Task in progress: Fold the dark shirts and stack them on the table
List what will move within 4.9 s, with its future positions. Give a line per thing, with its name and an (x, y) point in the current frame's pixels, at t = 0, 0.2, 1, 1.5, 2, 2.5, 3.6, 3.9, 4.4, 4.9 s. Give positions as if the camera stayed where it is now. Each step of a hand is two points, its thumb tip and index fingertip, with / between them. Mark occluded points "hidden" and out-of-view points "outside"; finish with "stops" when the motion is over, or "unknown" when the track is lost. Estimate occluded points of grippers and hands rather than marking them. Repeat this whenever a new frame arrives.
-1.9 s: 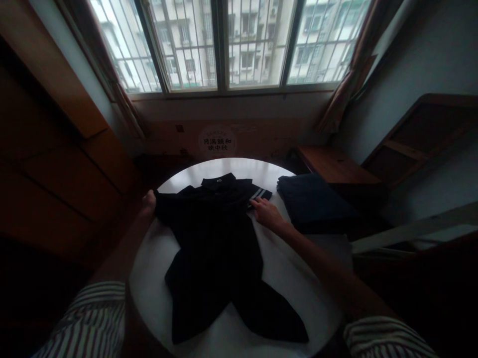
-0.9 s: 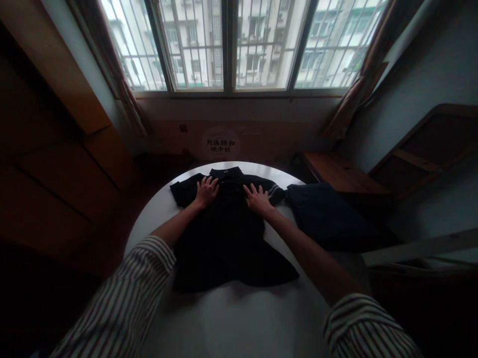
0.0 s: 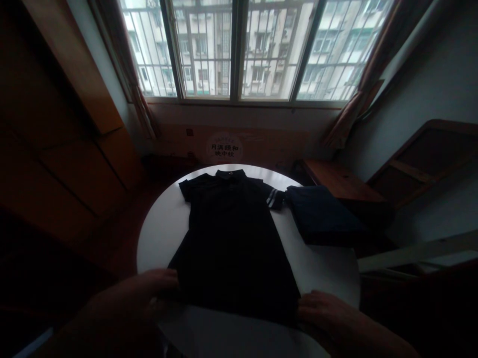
black polo shirt with white sleeve stripes: (232, 239) (233, 248) (235, 229) (235, 229) (235, 229) (235, 229) (235, 238) (234, 239) (230, 239) (230, 239)
left hand: (163, 297)/(177, 292) (190, 260)/(195, 261) (222, 186)/(218, 180) (183, 187)/(179, 184) (216, 187)/(214, 182) (232, 181)/(229, 178) (227, 181)/(229, 182) (227, 181)/(229, 182) (200, 182)/(203, 177) (186, 194)/(186, 191)

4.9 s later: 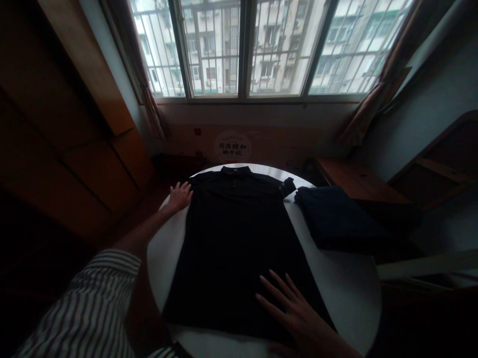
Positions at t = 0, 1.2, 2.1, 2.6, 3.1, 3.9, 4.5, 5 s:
left hand: (194, 194)/(194, 190) (148, 315)/(170, 297) (143, 332)/(160, 325) (215, 207)/(218, 206) unknown
right hand: (274, 346)/(257, 300) (331, 308)/(309, 306) (332, 329)/(300, 317) (292, 197)/(292, 197) unknown

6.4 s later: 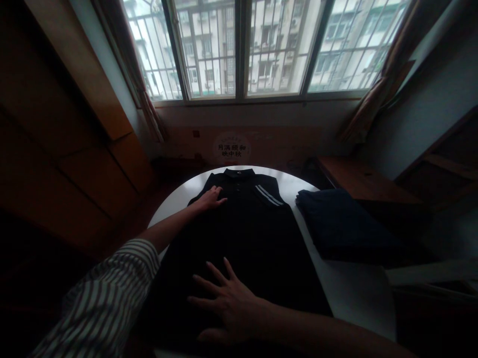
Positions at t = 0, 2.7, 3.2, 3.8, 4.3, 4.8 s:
black polo shirt with white sleeve stripes: (238, 247) (238, 231) (238, 245) (238, 262) (239, 251) (242, 245)
left hand: (223, 195)/(221, 188) (152, 229)/(153, 231) unknown
right hand: (200, 349)/(186, 301) (344, 265)/(334, 260) unknown

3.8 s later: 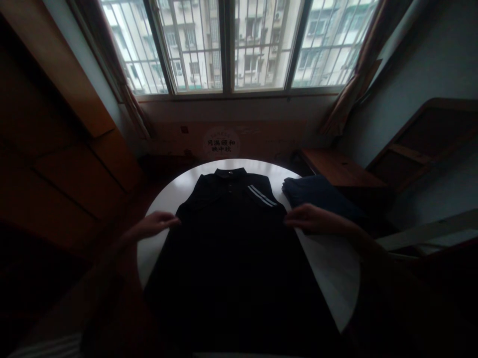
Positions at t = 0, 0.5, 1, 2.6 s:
black polo shirt with white sleeve stripes: (233, 244) (233, 237) stops
left hand: (178, 223)/(177, 228) (202, 181)/(201, 179) (205, 168)/(204, 166) (159, 250)/(147, 258)
right hand: (287, 222)/(286, 226) (261, 181)/(267, 180) (270, 168)/(270, 167) (285, 304)/(278, 312)

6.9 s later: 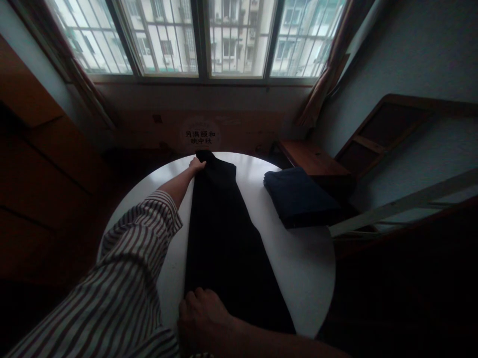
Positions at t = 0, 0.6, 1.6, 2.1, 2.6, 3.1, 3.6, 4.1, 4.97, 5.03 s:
black polo shirt with white sleeve stripes: (223, 234) (225, 239) (225, 239) (225, 239) (224, 237) (223, 233) (223, 243) (221, 205) stops
left hand: (207, 161)/(198, 159) (218, 193)/(219, 185) (237, 169)/(233, 164) (194, 323)/(206, 294) (176, 326)/(194, 316) (187, 306)/(197, 300) (174, 262)/(180, 260) (197, 168)/(198, 174) (200, 164)/(199, 162) (204, 167)/(206, 162)
right hand: (177, 335)/(185, 320) (227, 280)/(218, 248) outside/(177, 319) (283, 357)/(260, 309) (292, 314)/(265, 303) (282, 301)/(265, 289) (273, 254)/(269, 247) (237, 170)/(239, 170) (230, 169)/(232, 163) (224, 174)/(226, 167)

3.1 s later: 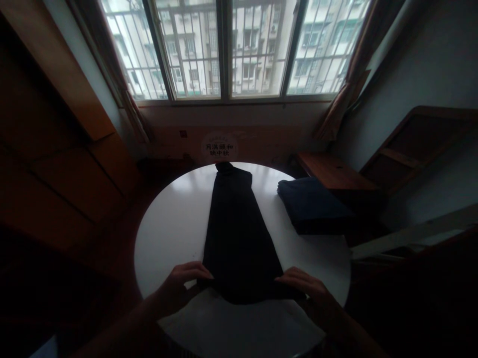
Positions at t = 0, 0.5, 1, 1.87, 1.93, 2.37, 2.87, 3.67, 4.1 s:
black polo shirt with white sleeve stripes: (238, 233) (237, 239) (237, 209) (236, 206) (236, 206) (236, 206) (236, 206) (235, 209) (237, 210)
left hand: (206, 285)/(214, 281) (198, 244)/(202, 245) (217, 174)/(217, 180) (219, 172)/(218, 170) (223, 174)/(224, 170) (228, 179)/(228, 175) (225, 193)/(219, 193) (213, 190)/(211, 184) (222, 192)/(218, 191)
right hand: (290, 293)/(274, 281) (282, 248)/(279, 243) (253, 177)/(254, 178) (246, 176)/(248, 171) (240, 181)/(242, 175) (239, 204)/(242, 194) (248, 194)/(253, 194) (272, 194)/(272, 187) (257, 193)/(260, 190)

